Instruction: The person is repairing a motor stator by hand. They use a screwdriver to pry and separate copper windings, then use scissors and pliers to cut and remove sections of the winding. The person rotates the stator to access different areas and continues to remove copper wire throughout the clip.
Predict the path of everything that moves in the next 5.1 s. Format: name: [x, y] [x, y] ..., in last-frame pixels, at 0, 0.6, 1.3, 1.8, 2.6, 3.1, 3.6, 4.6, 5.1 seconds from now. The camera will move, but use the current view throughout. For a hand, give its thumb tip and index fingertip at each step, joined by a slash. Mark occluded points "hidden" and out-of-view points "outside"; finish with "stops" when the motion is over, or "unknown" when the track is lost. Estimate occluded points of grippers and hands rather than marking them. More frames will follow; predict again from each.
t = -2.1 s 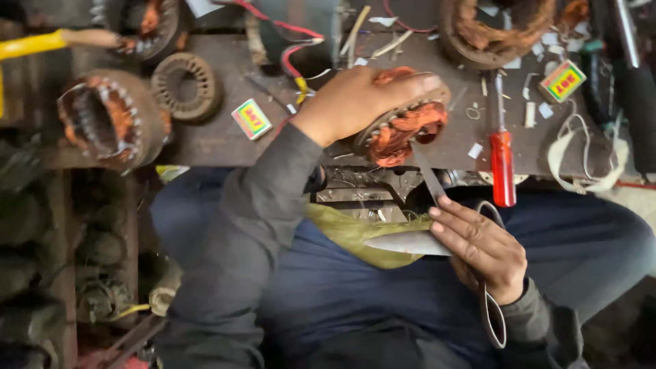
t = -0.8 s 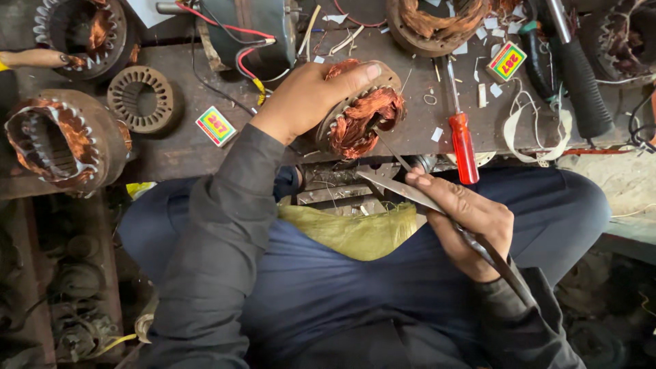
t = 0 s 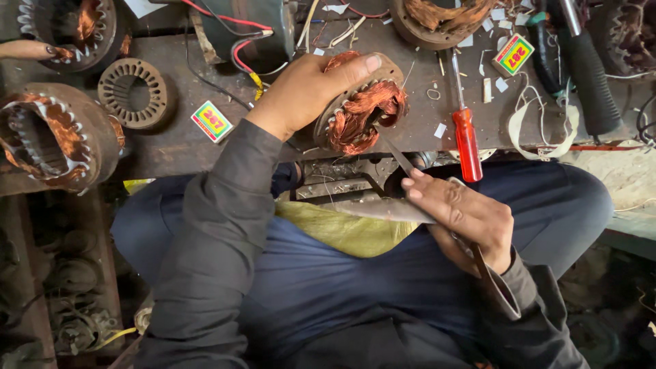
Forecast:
small stator with copper windings: [361, 105] [361, 105] [369, 109] [366, 109] [362, 109] [367, 109] [364, 115] [384, 116] [388, 130]
large metal scissors: [441, 213] [444, 217] [508, 245] [465, 209] [453, 197] [612, 234] [541, 73] [545, 70] [545, 70]
left hand: [370, 65]/[368, 82] [368, 66]/[371, 75] [375, 69]/[362, 88] [371, 70]/[364, 81] [369, 73]/[365, 81] [370, 74]/[350, 71] [337, 60]/[346, 92] [366, 70]/[362, 97] [386, 85]/[384, 85]
right hand: [424, 209]/[414, 187] [417, 211]/[407, 190] [470, 236]/[488, 221] [434, 216]/[427, 168] [433, 207]/[421, 165] [584, 197]/[585, 165] [553, 85]/[556, 33] [382, 150]/[385, 153] [393, 160]/[379, 157]

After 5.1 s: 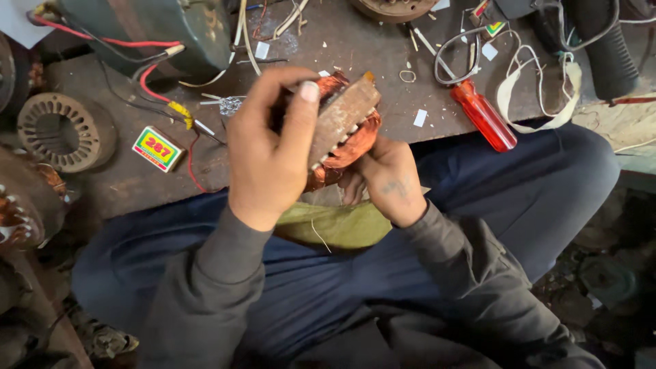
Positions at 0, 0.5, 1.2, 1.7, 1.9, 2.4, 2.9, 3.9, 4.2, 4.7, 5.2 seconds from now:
small stator with copper windings: [336, 128] [312, 120] [303, 117] [307, 120] [305, 120] [330, 128] [308, 132] [354, 117] [336, 124] [341, 113] [325, 98]
thin pale slot wedge strip: hidden hidden hidden hidden hidden hidden hidden [283, 181] [276, 165] stops
left hand: [309, 88]/[312, 83] [265, 67]/[285, 76] [250, 61]/[282, 67] [250, 71]/[280, 75] [250, 72]/[278, 80] [266, 112]/[280, 103] [272, 135]/[277, 114] [272, 198]/[268, 197] [204, 248]/[192, 257] [346, 108]/[274, 63] [309, 81]/[268, 23]
right hand: [355, 153]/[339, 152] [336, 137]/[320, 148] [362, 165]/[355, 135] [299, 232]/[294, 161] [310, 214]/[304, 152] [312, 202]/[314, 164] [304, 206]/[313, 169] [334, 189]/[334, 156] [324, 196]/[321, 165] [382, 189]/[376, 139] [535, 42]/[513, 2]

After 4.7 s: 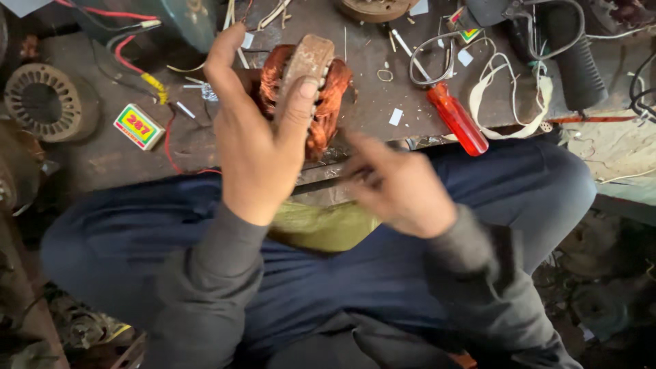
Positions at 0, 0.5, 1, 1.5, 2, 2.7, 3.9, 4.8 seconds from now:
small stator with copper windings: [304, 94] [295, 82] [333, 131] [325, 132] [321, 108] [282, 89] stops
large metal scissors: [489, 23] [489, 23] [466, 21] [494, 26] [587, 164] [402, 215] [361, 201] [361, 199]
left hand: [309, 89]/[241, 39] [278, 62]/[244, 6] [396, 176]/[374, 122] [384, 177]/[346, 106] [344, 133]/[317, 68] [280, 63]/[277, 34] [270, 61]/[271, 28] [268, 64]/[272, 33]
right hand: [352, 180]/[349, 130] [509, 48]/[487, 8] [514, 47]/outside [556, 41]/outside [589, 129]/[611, 91] [416, 225]/[374, 180] [388, 223]/[343, 165] [387, 223]/[343, 166]

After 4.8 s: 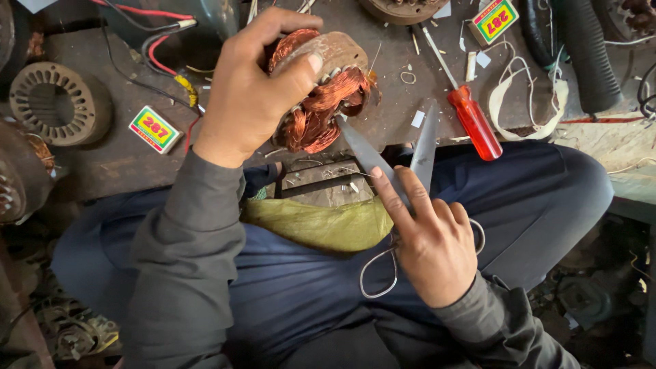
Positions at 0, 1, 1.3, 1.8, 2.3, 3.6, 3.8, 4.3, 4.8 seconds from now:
small stator with copper windings: [320, 90] [332, 81] [331, 81] [322, 89] [330, 102] [332, 95] [332, 93] [327, 102] [324, 99]
large metal scissors: [412, 205] [588, 22] outside outside stops
red-handled screwdriver: [459, 96] [459, 96] [459, 96] [465, 109] [418, 185] [390, 178] [393, 175] [381, 181] [376, 176]
left hand: [312, 63]/[314, 30] [337, 60]/[333, 17] [330, 50]/[329, 15] [325, 50]/[320, 20] [327, 59]/[345, 41] [345, 63]/[348, 39] [342, 59]/[347, 37] [334, 67]/[346, 36] [331, 63]/[343, 33]
right hand: [417, 225]/[377, 168] [563, 22]/outside outside [464, 117]/[473, 87] [407, 187]/[403, 133] [369, 163]/[361, 107] [373, 165]/[366, 108] [364, 168]/[359, 110] [362, 165]/[361, 108]

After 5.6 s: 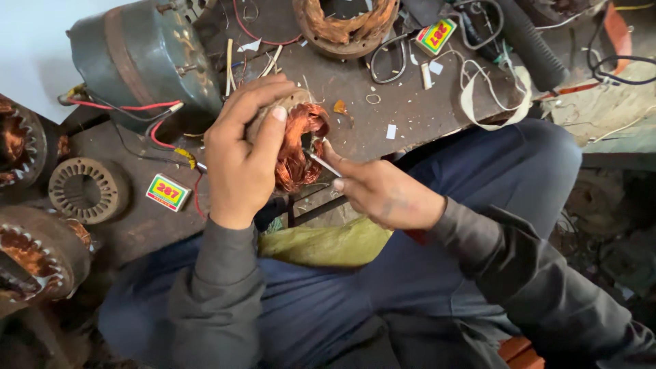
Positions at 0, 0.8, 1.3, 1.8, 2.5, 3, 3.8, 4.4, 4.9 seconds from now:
small stator with copper windings: [289, 138] [290, 135] [288, 138] [288, 141] [291, 141] [305, 137] [288, 114] [298, 117] [299, 121]
red-handled screwdriver: [364, 195] [366, 184] [363, 187] [368, 193] [378, 186] [400, 164] [373, 199] [357, 190] [360, 185]
left hand: [279, 111]/[286, 87] [282, 111]/[285, 87] [281, 115]/[284, 91] [275, 119]/[281, 95] [278, 120]/[284, 97] [339, 135]/[289, 95] [312, 109]/[223, 89] [320, 102]/[284, 79] [316, 95]/[287, 78]
right hand: [339, 183]/[324, 142] [353, 180]/[335, 130] [356, 188]/[333, 133] [344, 181]/[323, 135] [345, 173]/[319, 142] [390, 161]/[365, 131] [350, 195]/[331, 156] [332, 183]/[310, 150] [334, 177]/[310, 148]

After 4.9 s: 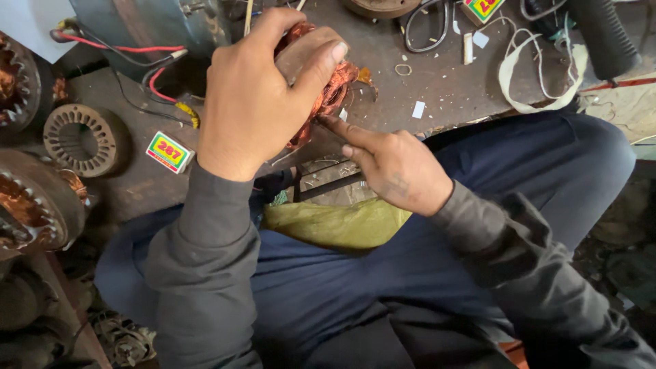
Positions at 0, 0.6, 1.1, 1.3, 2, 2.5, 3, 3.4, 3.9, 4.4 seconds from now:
small stator with copper windings: [313, 80] [309, 67] [307, 69] [310, 69] [309, 71] [307, 73] [310, 75] [305, 79] [288, 78] [296, 71]
red-handled screwdriver: [374, 162] [369, 152] [371, 150] [371, 149] [369, 148] [368, 149] [370, 148] [369, 150] [424, 140] [453, 77]
left hand: [337, 49]/[305, 24] [320, 21]/[304, 9] [315, 20]/[307, 11] [320, 15]/[301, 13] [313, 15]/[293, 11] [308, 17]/[288, 18] [309, 19]/[285, 29] [305, 18]/[278, 37] [290, 20]/[280, 8] [297, 15]/[277, 5]
right hand: [346, 149]/[323, 113] [351, 144]/[326, 103] [366, 153]/[325, 101] [361, 155]/[326, 100] [359, 155]/[328, 99] [359, 155]/[327, 101] [360, 155]/[328, 97] [360, 156]/[329, 99] [414, 136]/[363, 97] [470, 39]/outside

